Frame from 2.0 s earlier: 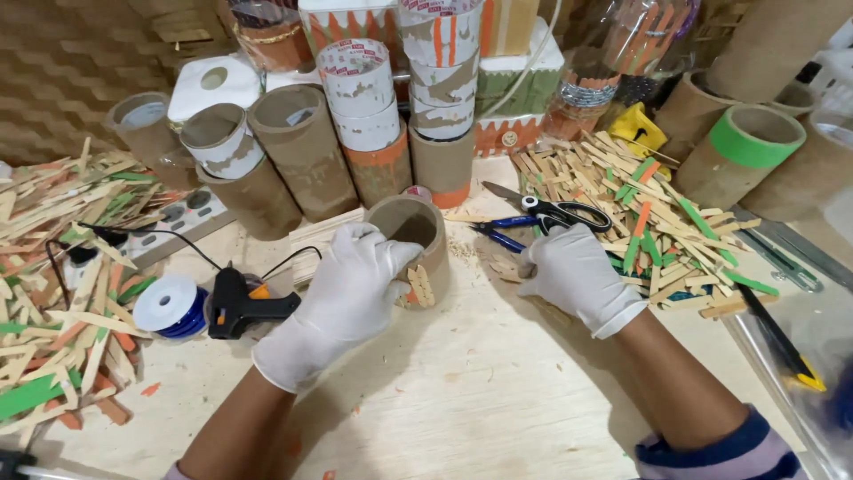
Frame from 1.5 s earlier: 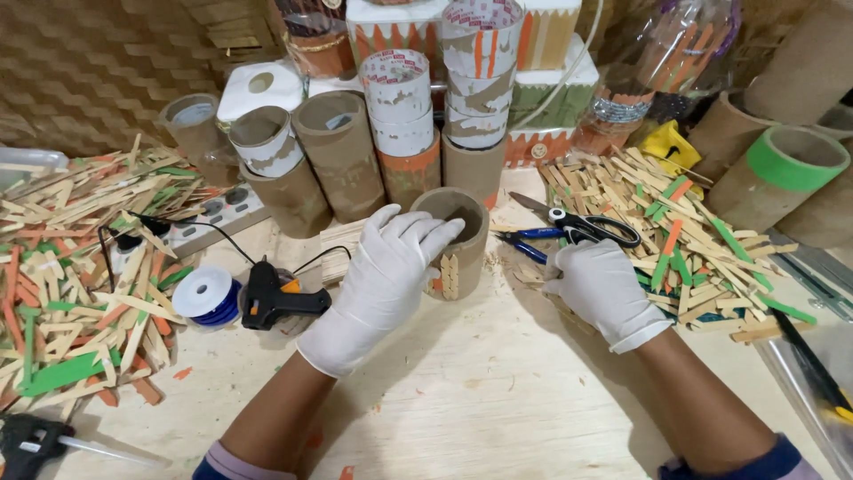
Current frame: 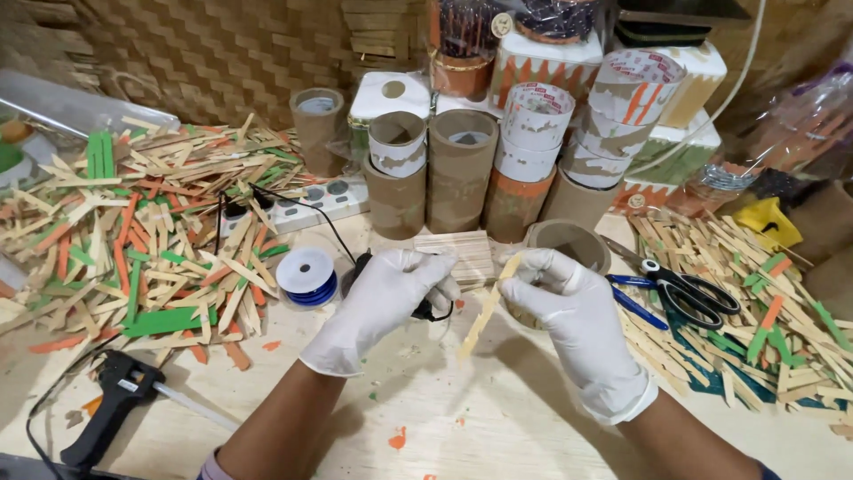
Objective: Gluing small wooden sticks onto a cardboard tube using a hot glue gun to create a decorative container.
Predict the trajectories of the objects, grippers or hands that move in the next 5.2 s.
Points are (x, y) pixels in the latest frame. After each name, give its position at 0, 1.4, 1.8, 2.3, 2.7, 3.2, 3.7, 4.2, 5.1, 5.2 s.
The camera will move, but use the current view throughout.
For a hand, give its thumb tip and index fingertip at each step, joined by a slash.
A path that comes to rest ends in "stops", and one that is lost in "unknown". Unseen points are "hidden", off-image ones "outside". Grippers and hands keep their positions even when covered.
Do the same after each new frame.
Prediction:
notched plain wooden stick: (488, 307) (388, 212) (372, 211) (390, 239) (393, 251) stops
small black glue gun with orange trigger: (363, 276) (363, 276) (369, 288) (457, 266) (460, 259) (453, 265) stops
left hand: (456, 258)/(459, 290) (348, 194)/(339, 184) (333, 193)/(327, 189) (364, 214)/(357, 208) (373, 224)/(368, 219) (380, 229)/(373, 223) stops
right hand: (497, 289)/(508, 271) (462, 307)/(461, 275) (379, 331)/(383, 259) (449, 287)/(445, 283) (461, 279)/(461, 312) (455, 283)/(460, 316) (450, 284)/(456, 317) (450, 283)/(457, 314) (452, 286)/(457, 307) (451, 288)/(454, 307)

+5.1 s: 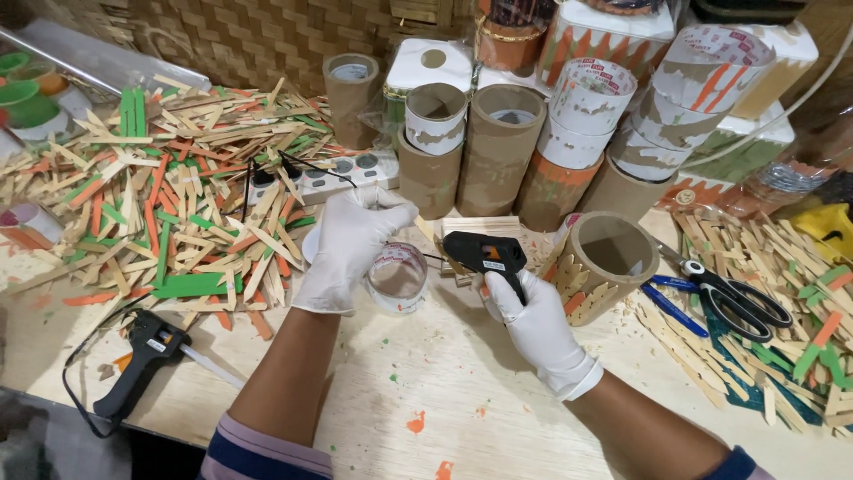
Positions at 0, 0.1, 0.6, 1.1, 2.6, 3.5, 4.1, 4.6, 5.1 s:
cardboard tube decorated with sticks: (601, 267) (601, 267) (601, 267) (601, 267) (601, 267) (618, 290) (597, 290) (599, 293) (604, 293)
notched plain wooden stick: (429, 233) (429, 234) (423, 231) (385, 182) (713, 331) (673, 301) (615, 304) (598, 308) (598, 305)
small black glue gun with orange trigger: (488, 256) (486, 256) (482, 262) (397, 270) (402, 276) stops
left hand: (421, 209)/(411, 206) (417, 210)/(409, 205) (407, 205)/(399, 196) (343, 167)/(336, 162) (640, 311)/(660, 312) (593, 315)/(587, 279) (583, 316)/(576, 269) (593, 317)/(591, 281) (590, 301)/(591, 281)
right hand: (484, 274)/(487, 296) (482, 277)/(484, 296) (476, 282)/(478, 282) (417, 300)/(418, 263) (682, 328)/(698, 315) (665, 315)/(670, 307) (638, 340)/(650, 329) (638, 339)/(642, 328) (633, 337)/(639, 326)

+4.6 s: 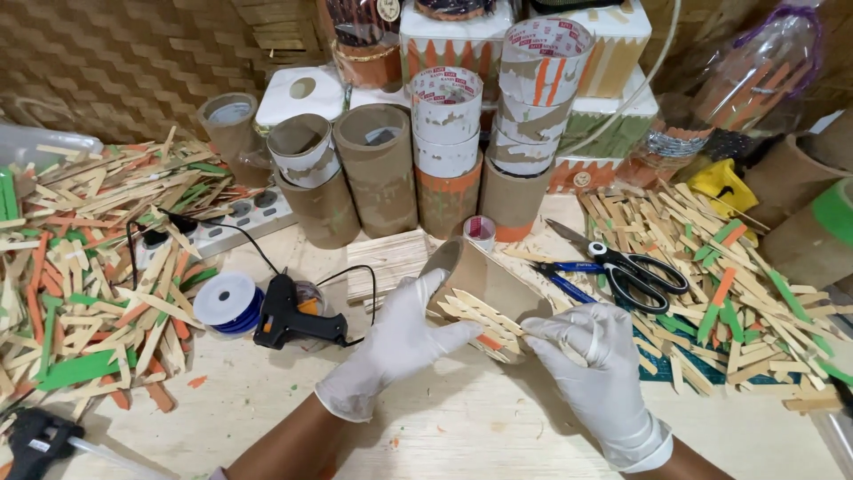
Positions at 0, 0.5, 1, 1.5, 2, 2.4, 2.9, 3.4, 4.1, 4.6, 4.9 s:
cardboard tube decorated with sticks: (480, 300) (485, 300) (485, 301) (484, 300) (483, 299) (482, 299) (483, 301) (494, 301) (496, 278) (488, 270) (488, 270)
left hand: (479, 325)/(477, 288) (473, 310)/(477, 287) (471, 302)/(473, 282) (470, 300)/(472, 283) (470, 300)/(466, 263) (469, 300)/(468, 274) (478, 306)/(476, 283) (498, 363)/(484, 281) (461, 305)/(484, 280) (445, 308)/(484, 231) (551, 442)/(589, 445)
right hand: (530, 337)/(530, 326) (526, 336)/(527, 325) (525, 335)/(526, 328) (522, 330)/(528, 324) (526, 336)/(512, 327) (528, 341)/(514, 328) (523, 346)/(509, 327) (602, 313)/(584, 290) (597, 274)/(598, 272) (670, 248)/(664, 239) (793, 248)/(774, 248)

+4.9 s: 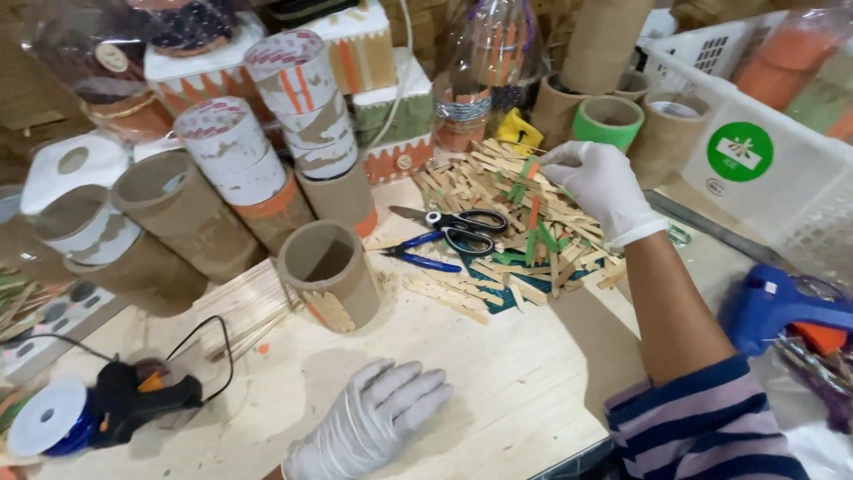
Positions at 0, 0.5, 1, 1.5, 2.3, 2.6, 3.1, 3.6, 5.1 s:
orange and green wooden stick: (533, 229) (533, 229) (533, 229) (568, 205) (536, 227) (536, 227) (536, 227) hidden hidden
left hand: (419, 403)/(446, 390) (442, 366)/(433, 322) (437, 365)/(438, 323) (433, 369)/(436, 322) (432, 368)/(430, 317) stops
right hand: (547, 168)/(539, 172) (550, 196)/(539, 178) (550, 205)/(552, 205) (592, 170)/(586, 175) (562, 227)/(566, 234) (577, 244)/(581, 240) (553, 253)/(535, 255) (537, 210)/(541, 208) (556, 205)/(560, 209)

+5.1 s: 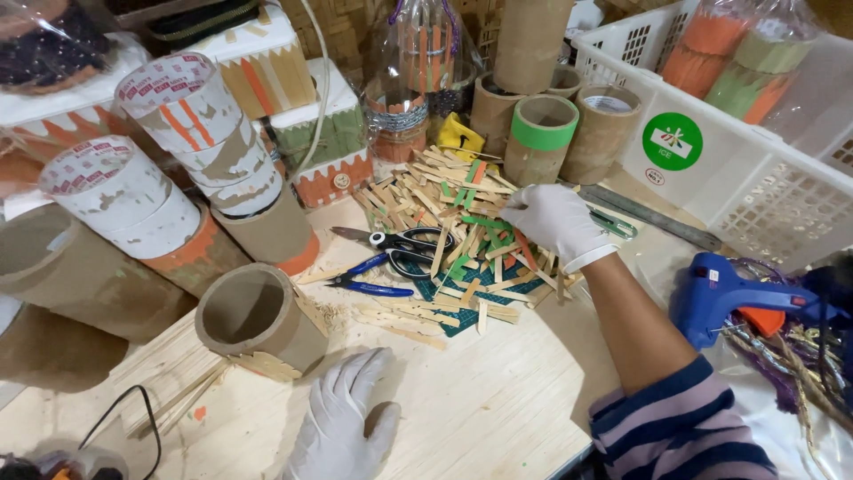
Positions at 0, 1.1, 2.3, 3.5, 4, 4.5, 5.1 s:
orange and green wooden stick: hidden hidden (532, 140) (545, 210) (676, 135) (567, 148) (382, 286)
left hand: (389, 407)/(384, 351) (397, 408)/(392, 349) (393, 407)/(388, 350) (476, 264)/(494, 262) (450, 281)/(455, 268) (491, 199)/(463, 170) (368, 268)/(357, 252)
right hand: (504, 212)/(509, 215) (481, 180)/(472, 176) (555, 146)/(557, 116) (567, 176)/(562, 178) (716, 107)/(691, 104) (603, 131)/(593, 130) (427, 303)/(414, 308)

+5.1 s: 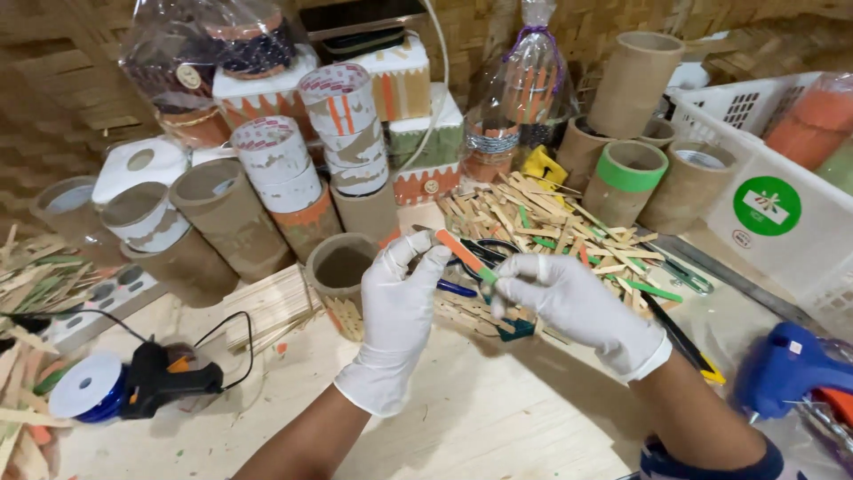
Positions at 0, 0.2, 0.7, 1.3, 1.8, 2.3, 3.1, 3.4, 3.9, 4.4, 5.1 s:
orange and green wooden stick: (467, 257) (447, 294) (403, 369) (417, 374) (397, 325) (396, 320) (415, 382) (413, 376) (396, 393) (391, 403) (394, 406)
black and white scissors: (488, 249) (488, 249) (488, 249) (488, 249) (464, 248) (510, 245) (476, 338) (460, 360) (447, 370) (422, 405) (419, 404)
left hand: (452, 247)/(445, 233) (426, 268)/(425, 264) (304, 314)/(319, 315) (404, 386)/(414, 387) (381, 354)/(395, 347) (386, 348)/(397, 340) (408, 379)/(408, 365) (411, 375)/(409, 347) (399, 386)/(403, 377) (394, 392)/(394, 366) (395, 390)/(398, 371)
right hand: (494, 291)/(482, 293) (463, 336)/(448, 346) (440, 383)/(445, 406) (436, 367)/(437, 362) (479, 275)/(497, 259) (519, 274)/(513, 259) (442, 386)/(461, 370) (424, 410)/(453, 401) (427, 423)/(442, 408) (422, 459)/(413, 429) (404, 455)/(415, 419)

